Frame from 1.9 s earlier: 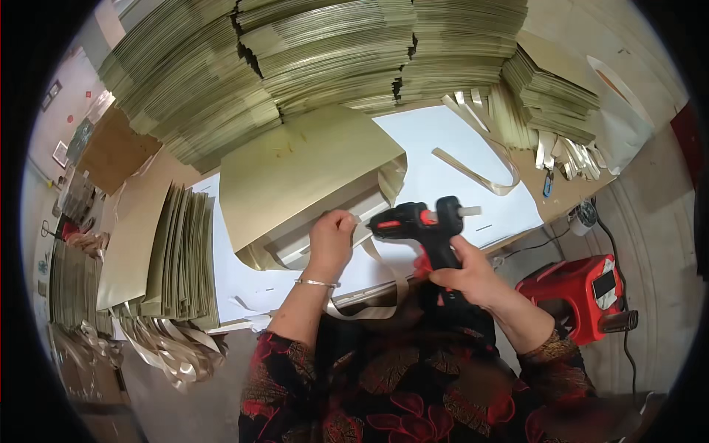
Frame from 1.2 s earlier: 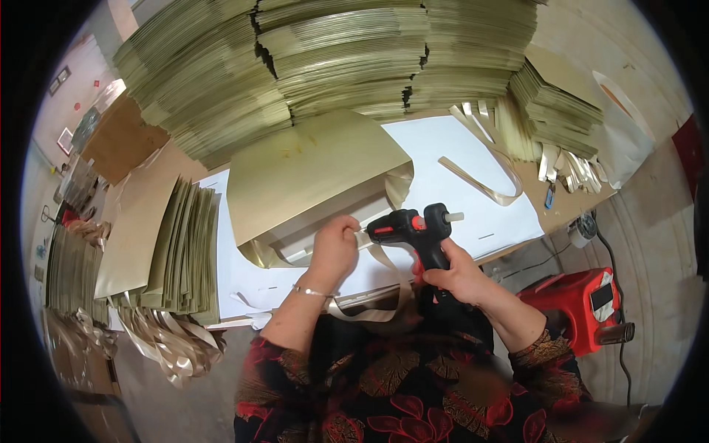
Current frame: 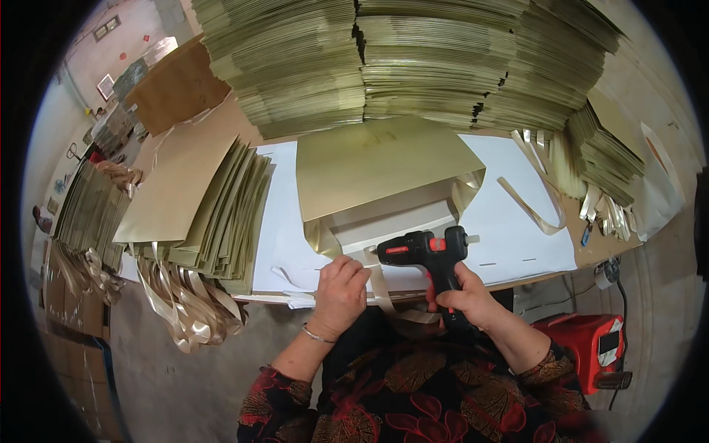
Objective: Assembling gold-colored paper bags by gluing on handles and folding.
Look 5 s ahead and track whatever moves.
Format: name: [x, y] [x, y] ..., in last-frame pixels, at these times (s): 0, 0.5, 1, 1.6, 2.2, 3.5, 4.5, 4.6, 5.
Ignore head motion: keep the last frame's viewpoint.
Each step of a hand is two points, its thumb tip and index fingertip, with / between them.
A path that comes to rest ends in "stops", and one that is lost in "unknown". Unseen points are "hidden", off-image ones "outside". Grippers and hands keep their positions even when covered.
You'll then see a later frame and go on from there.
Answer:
black and red hot glue gun: [434, 255] [435, 238] [406, 232] [451, 241] [624, 270] [615, 276] stops
gold paper bag: [385, 183] [384, 181] [386, 180] [387, 182] [379, 176] [366, 176] [372, 176] [377, 175] [346, 170]
gold ribbon handle: [410, 316] [408, 316] [405, 314] [416, 318] [396, 315] [402, 319] [397, 315] [404, 314] [381, 235]
left hand: [362, 280]/[369, 272] [361, 282]/[368, 275] [361, 282]/[367, 275] [362, 280]/[371, 274] [352, 227]/[357, 225] [358, 237]/[359, 221] [401, 216]/[391, 195] [395, 171]/[389, 169] [337, 187]/[338, 167]
right hand: [440, 299]/[433, 275] [443, 292]/[431, 258] [408, 277]/[408, 253] [473, 281]/[474, 232] [614, 283]/[630, 273] [454, 216]/[458, 219] [508, 193]/[511, 190] [510, 195]/[510, 193] [533, 164]/[531, 167]

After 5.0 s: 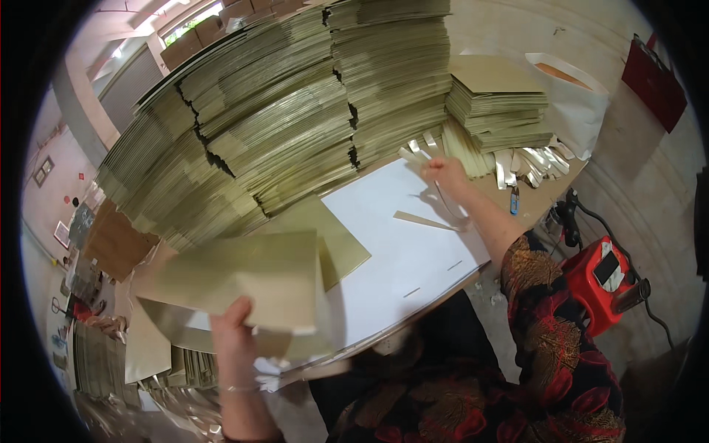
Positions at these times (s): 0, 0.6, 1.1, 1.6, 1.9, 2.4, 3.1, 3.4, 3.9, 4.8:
gold paper bag: [244, 282] [248, 262] [286, 265] [277, 269] [293, 268] [299, 266] [292, 269] [293, 270] [281, 269] [278, 270]
gold ribbon handle: [296, 316] [208, 217] [261, 239] [259, 241] [267, 239] [272, 237] [264, 242] [261, 243] [257, 249] [253, 246]
gold satin ribbon: [449, 219] [425, 215] [398, 249] [398, 241] [391, 288] [391, 284] [386, 295] [391, 314] [411, 330] [343, 332]
left hand: [241, 299]/[238, 281] [260, 309]/[247, 284] [313, 309]/[291, 277] [309, 318]/[292, 295] [313, 301]/[308, 289] [319, 298]/[315, 293] [311, 301]/[312, 294] [307, 303]/[303, 296] [294, 310]/[289, 303] [297, 300]/[290, 290]
right hand: [422, 174]/[422, 177] [409, 188]/[412, 187] [399, 233]/[402, 229] [319, 264]/[316, 256] [320, 318]/[328, 319] [327, 311]/[331, 315] [320, 323]/[322, 329] [337, 342]/[340, 349] [551, 333]/[541, 321] [385, 278]/[379, 270]

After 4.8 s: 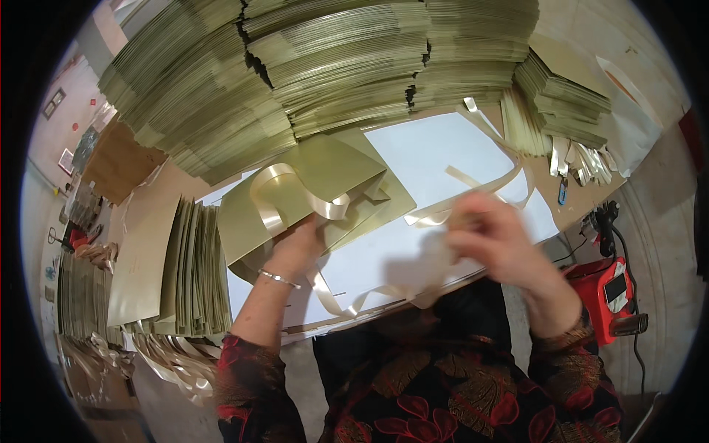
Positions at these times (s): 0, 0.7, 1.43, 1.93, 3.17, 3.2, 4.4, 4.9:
gold paper bag: [301, 205] [302, 201] [304, 200] [301, 203] [314, 207] [315, 208] [301, 216] [311, 216]
gold ribbon handle: [277, 173] [281, 160] [281, 161] [278, 167] [283, 173] [284, 175] [310, 172] [311, 158]
gold satin ribbon: [382, 293] [359, 310] [371, 309] [400, 327] [391, 347] [392, 348] [397, 337] [391, 339]
left hand: [318, 243]/[311, 230] [350, 213]/[349, 204] [356, 214]/[353, 207] [352, 219]/[350, 215] [323, 305]/[330, 292] [322, 305]/[330, 292] [374, 254]/[378, 236] [368, 255]/[373, 237]
right hand: [455, 240]/[450, 229] [368, 234]/[374, 241] [388, 274]/[385, 253] [393, 277]/[399, 283] [403, 208]/[403, 200] [403, 216]/[399, 205] [316, 163]/[313, 156] [353, 142]/[340, 139]

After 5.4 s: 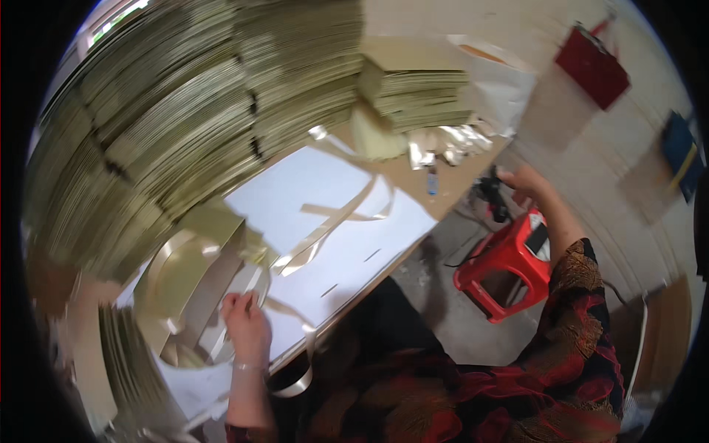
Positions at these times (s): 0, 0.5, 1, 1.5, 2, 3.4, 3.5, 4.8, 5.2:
black and red hot glue gun: [492, 194] [500, 181] [301, 273] [300, 265] [297, 285] [267, 315] [255, 312] [344, 247] [502, 184]
gold ribbon handle: [177, 241] [177, 240] [179, 239] [179, 240] [186, 242] [193, 239] [193, 238] [195, 236] [193, 232]
gold satin ribbon: [299, 383] [311, 378] [308, 378] [309, 376] [314, 383] [309, 384] [305, 386] stops
left hand: [254, 306]/[252, 296] [249, 297]/[249, 295] [249, 290]/[253, 293] [260, 298]/[264, 296] [246, 366]/[242, 357] [253, 369]/[248, 362] [255, 370]/[251, 364] [250, 371]/[248, 367] [227, 378]/[226, 368]
right hand: [500, 176]/[514, 190] [495, 200]/[495, 183] [326, 315]/[308, 287] [329, 304]/[311, 281] [330, 322]/[313, 301] [303, 355]/[284, 332] [288, 349]/[272, 325] [374, 294]/[356, 243] [497, 202]/[508, 183]

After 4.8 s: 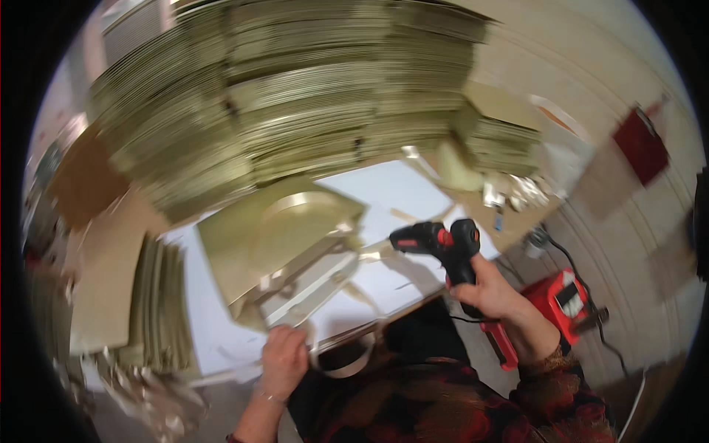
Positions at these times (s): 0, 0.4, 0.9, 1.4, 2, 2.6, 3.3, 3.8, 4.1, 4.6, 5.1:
black and red hot glue gun: [445, 246] [553, 235] [545, 243] stops
gold paper bag: [282, 253] [286, 248] [283, 245] [278, 234] [278, 240] [275, 244] [274, 259] [274, 255] [158, 240] [112, 298] [101, 292]
gold paper bag: hidden hidden hidden hidden hidden hidden [209, 254] [209, 254] [209, 254] [209, 254] [252, 246]
gold ribbon handle: [294, 202] [297, 197] [285, 198] [279, 187] [294, 204] [290, 216] [287, 229] [314, 250] [273, 418] hidden hidden
gold satin ribbon: [349, 370] [352, 370] [356, 369] [353, 367] [353, 374] [352, 378] [363, 362] [369, 361] [296, 416] hidden hidden
left hand: [300, 344]/[302, 339] [279, 344]/[286, 333] [306, 343]/[311, 335] [285, 287]/[286, 279] [351, 283]/[332, 253] [354, 280]/[337, 263] [294, 362]/[275, 332] [234, 305]/[246, 301] [118, 366]/[81, 330] [129, 323]/[121, 311] [109, 309]/[101, 294]
right hand: [454, 292]/[447, 248] [544, 251]/[556, 238] [429, 243]/[431, 222] [343, 219]/[351, 220] [352, 244]/[355, 242] [359, 240]/[359, 239] [376, 258]/[367, 242] [356, 232]/[353, 241] [293, 267]/[281, 253] [173, 326]/[168, 297] [297, 272]/[296, 260]

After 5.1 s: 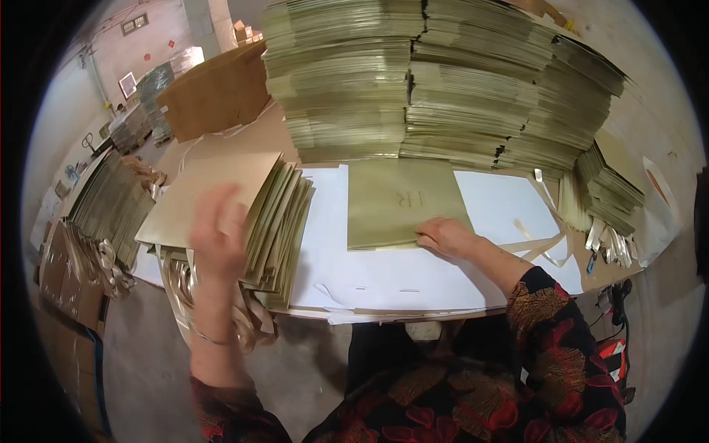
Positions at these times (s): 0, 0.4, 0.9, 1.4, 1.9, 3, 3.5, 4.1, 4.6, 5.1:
gold paper bag: [405, 204] [451, 205] [455, 217] [461, 208] [459, 204] [458, 209] [460, 209] [465, 208] [462, 210] [469, 202]
gold satin ribbon: [537, 247] [537, 247] [537, 247] [537, 247] [532, 248] [530, 253] [504, 234] [491, 257] [481, 267] [484, 298]
left hand: [235, 208]/[231, 191] [428, 264]/[429, 247] [374, 226]/[366, 222] [397, 272]/[391, 242] [397, 268]/[394, 237] [413, 262]/[407, 239] [407, 255]/[399, 237] [414, 247]/[413, 244] [414, 252]/[411, 248] [406, 253]/[401, 243]
right hand: [420, 244]/[420, 234] [445, 232]/[446, 224] [434, 241]/[432, 222] [482, 252]/[479, 250] [493, 248]/[494, 246] [496, 255]/[490, 247] [423, 263]/[423, 266] [427, 272]/[424, 277] [417, 276]/[416, 279] [442, 307]/[429, 314]

